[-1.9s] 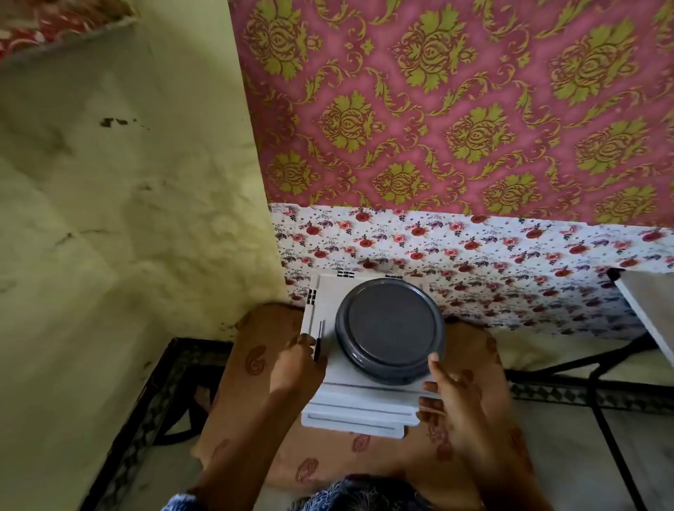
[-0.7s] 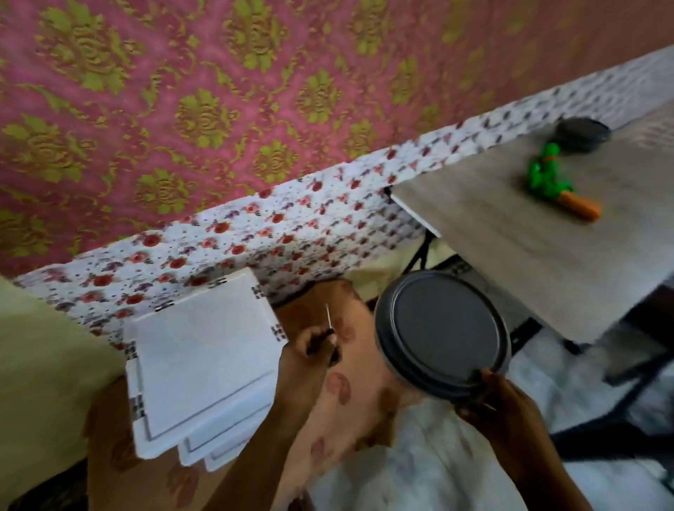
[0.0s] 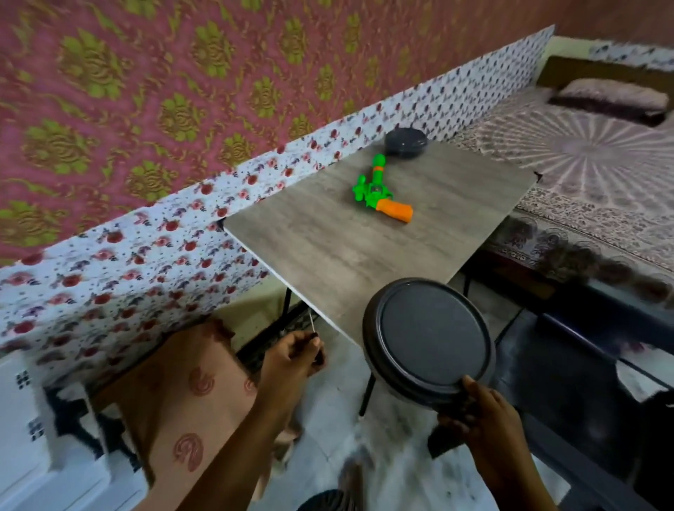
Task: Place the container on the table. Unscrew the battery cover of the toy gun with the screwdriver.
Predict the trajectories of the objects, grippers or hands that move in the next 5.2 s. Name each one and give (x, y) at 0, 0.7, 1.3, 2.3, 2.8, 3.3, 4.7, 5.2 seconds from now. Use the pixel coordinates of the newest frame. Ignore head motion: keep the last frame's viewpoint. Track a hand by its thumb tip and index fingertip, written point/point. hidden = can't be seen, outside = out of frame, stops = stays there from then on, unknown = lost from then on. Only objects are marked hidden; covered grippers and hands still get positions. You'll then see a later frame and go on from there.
large round dark container: (429, 342) (433, 231) (442, 186) (445, 173) stops
small black screwdriver: (316, 339) (363, 231) (397, 202) (423, 190) (373, 212) (374, 209) (411, 191) (410, 186)
left hand: (316, 342)/(321, 343) (363, 234)/(367, 233) (398, 205)/(402, 202) (425, 193)/(429, 189) (376, 213)/(375, 210) (375, 211)/(378, 207) (404, 200)/(398, 192) (394, 201)/(376, 213)
right hand: (462, 377)/(456, 385) (459, 246)/(455, 252) (470, 183)/(469, 188) (482, 184)/(480, 184) (410, 194)/(415, 190) (405, 198)/(405, 200) (410, 190)/(414, 192) (408, 185)/(415, 183)

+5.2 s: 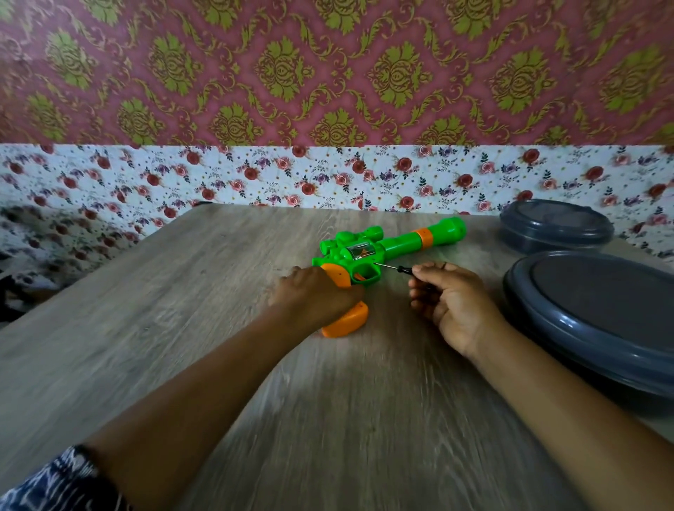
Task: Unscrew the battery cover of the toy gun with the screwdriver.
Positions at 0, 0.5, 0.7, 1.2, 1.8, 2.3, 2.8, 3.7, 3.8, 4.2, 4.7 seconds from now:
small black screwdriver: (405, 271) (408, 272) (402, 272) (381, 269) (375, 274) (366, 260) (370, 263) (373, 274) (373, 274) (373, 280) (359, 282)
green and orange toy gun: (358, 254) (352, 237) (355, 232) (368, 230) (367, 232) (359, 225) (369, 229) stops
orange battery cover: hidden (323, 285) (333, 282) (344, 285) (344, 290) (343, 288) (345, 291) stops
left hand: (360, 284)/(324, 288) (344, 275)/(331, 263) (330, 245)/(336, 248) (303, 236)/(358, 244) (309, 238)/(368, 255) (307, 236)/(370, 247) (310, 241)/(368, 262) (321, 240)/(367, 273) (316, 243)/(367, 262) (317, 241)/(361, 254) (315, 240)/(358, 253)
right hand: (409, 269)/(419, 268) (413, 262)/(411, 260) (415, 253)/(402, 262) (368, 270)/(362, 263) (363, 272)/(359, 269) (352, 264)/(344, 265) (348, 258)/(349, 266) (349, 276)/(354, 280) (349, 272)/(359, 278) (348, 283)/(361, 284) (348, 265)/(369, 289)

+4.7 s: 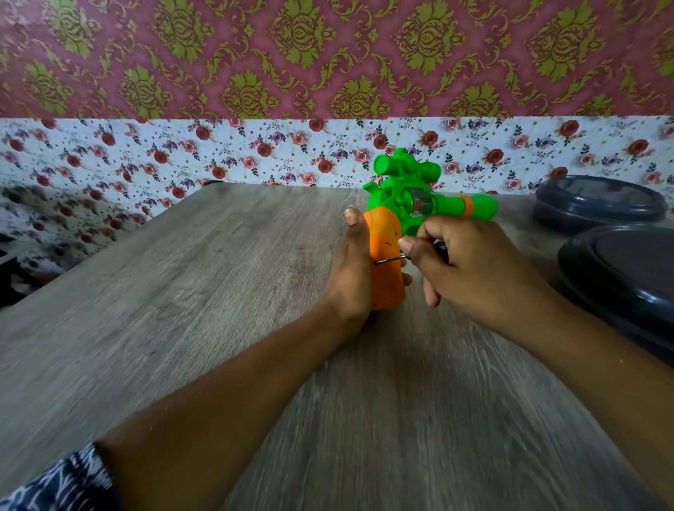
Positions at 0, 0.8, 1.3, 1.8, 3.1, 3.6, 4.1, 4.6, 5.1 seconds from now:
small black screwdriver: (406, 256) (421, 249) (402, 258) (404, 257) (397, 256) (392, 253) (415, 250) (410, 268) (423, 232)
right hand: (395, 236)/(418, 264) (394, 247)/(408, 253) (394, 238)/(420, 263) (394, 230)/(416, 258) (393, 239)/(419, 264) (385, 231)/(403, 253) (390, 250)/(404, 249) (386, 272)/(389, 266) (410, 229)/(411, 229)

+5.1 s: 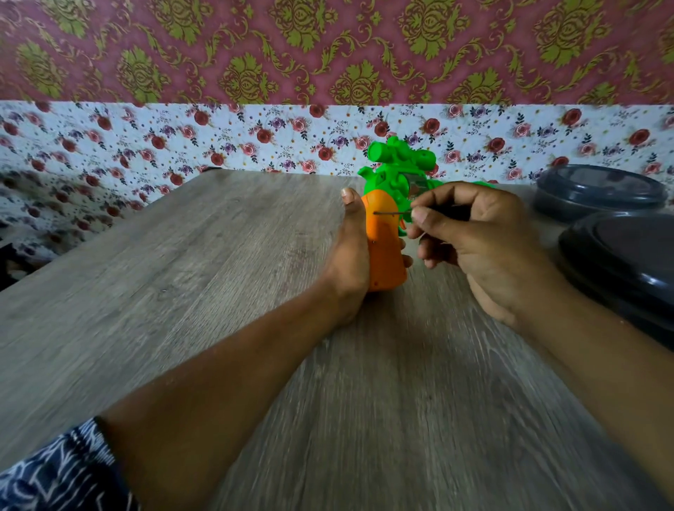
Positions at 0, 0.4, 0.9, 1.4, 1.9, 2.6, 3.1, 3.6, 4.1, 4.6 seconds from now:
small black screwdriver: (427, 213) (407, 234) (397, 234) (394, 230) (397, 232) (400, 220) (472, 260) (495, 234) (488, 205) (412, 244)
green and orange toy gun: (395, 190) (399, 191) (402, 190) (405, 189) (410, 189) (412, 188) (396, 192) stops
left hand: (345, 193)/(397, 218) (345, 193)/(406, 217) (351, 192)/(405, 218) (363, 188)/(405, 222) (365, 190)/(405, 219) (361, 187)/(410, 219) (343, 194)/(392, 207) (409, 229)/(392, 219) (402, 239)/(389, 209) (342, 185)/(416, 219)
right hand: (413, 210)/(414, 209) (388, 246)/(378, 235) (395, 250)/(380, 241) (399, 253)/(374, 234) (400, 252)/(381, 245) (394, 234)/(388, 228) (468, 272)/(468, 274) (468, 235)/(470, 246) (463, 192)/(459, 210) (383, 239)/(396, 239)

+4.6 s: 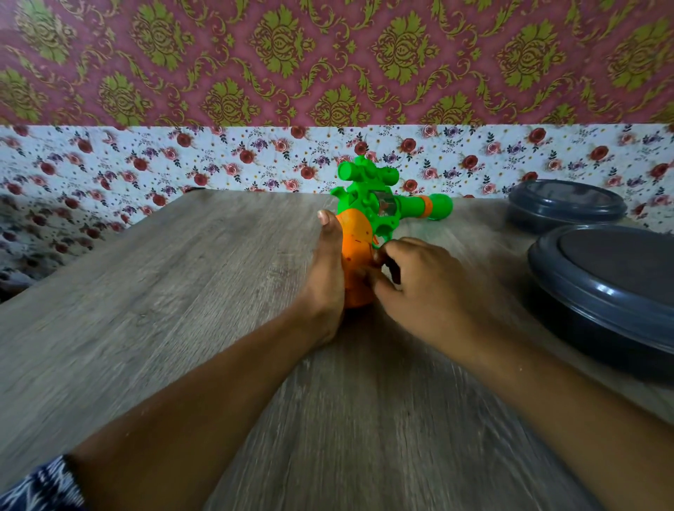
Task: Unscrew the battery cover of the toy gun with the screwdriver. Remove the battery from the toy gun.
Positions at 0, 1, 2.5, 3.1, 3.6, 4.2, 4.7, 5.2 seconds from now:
small black screwdriver: (389, 261) (472, 239) (399, 218) (383, 236) (376, 237) (397, 218) (410, 213) (390, 250)
green and orange toy gun: (371, 208) (376, 208) (359, 210) (357, 212) (360, 208) (368, 210) stops
orange battery cover: (360, 268) (441, 239) (430, 268) stops
AA battery: hidden (377, 272) (358, 262) (357, 263) (358, 264) (363, 266) (367, 268) (362, 266)
left hand: (319, 207)/(391, 237) (348, 216)/(385, 228) (339, 227)/(361, 232) (342, 229)/(368, 237) (341, 227)/(359, 235) (357, 225)/(370, 220) (361, 219)/(371, 217) (340, 217)/(363, 225)
right hand: (360, 258)/(373, 257) (423, 247)/(447, 236) (385, 221)/(380, 218) (371, 235)/(362, 232) (358, 243)/(359, 236) (381, 207)/(387, 220) (400, 194)/(398, 206) (377, 248)/(358, 236)

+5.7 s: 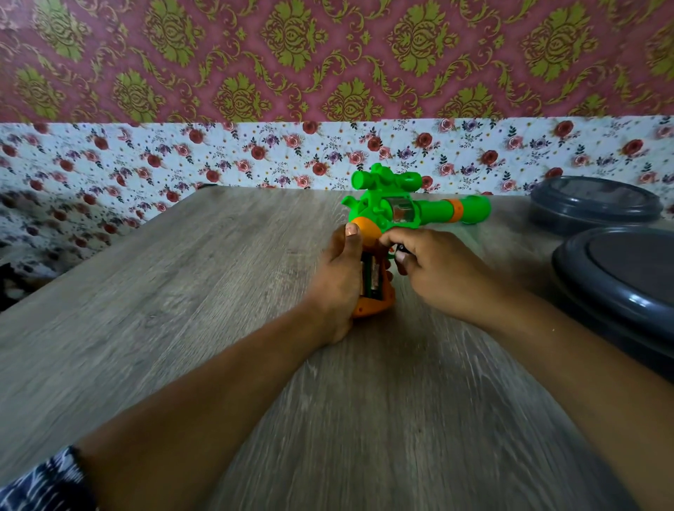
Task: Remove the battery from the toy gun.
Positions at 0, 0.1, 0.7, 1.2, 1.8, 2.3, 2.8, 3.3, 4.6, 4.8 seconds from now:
small black screwdriver: (400, 249) (399, 248) (413, 251) (414, 251) (486, 246) (460, 228) (432, 208) (397, 230) (410, 234) (393, 254)
AA battery: (375, 275) (375, 275) (381, 272) (380, 275) (465, 307) (441, 303) (441, 303) (441, 303) (441, 303) hidden
left hand: (354, 221)/(378, 225) (352, 222)/(376, 223) (355, 221)/(382, 227) (355, 222)/(382, 227) (356, 222)/(366, 220) (347, 223)/(367, 233) (347, 227)/(368, 233) (354, 229)/(378, 232) (348, 221)/(379, 239) (344, 218)/(368, 236)
right hand: (394, 253)/(367, 238) (394, 250)/(367, 237) (377, 251)/(383, 251) (370, 258)/(377, 247) (448, 290)/(465, 282) (473, 271)/(487, 273) (404, 206)/(407, 220) (390, 221)/(378, 229) (379, 234)/(372, 244) (373, 258)/(356, 247)

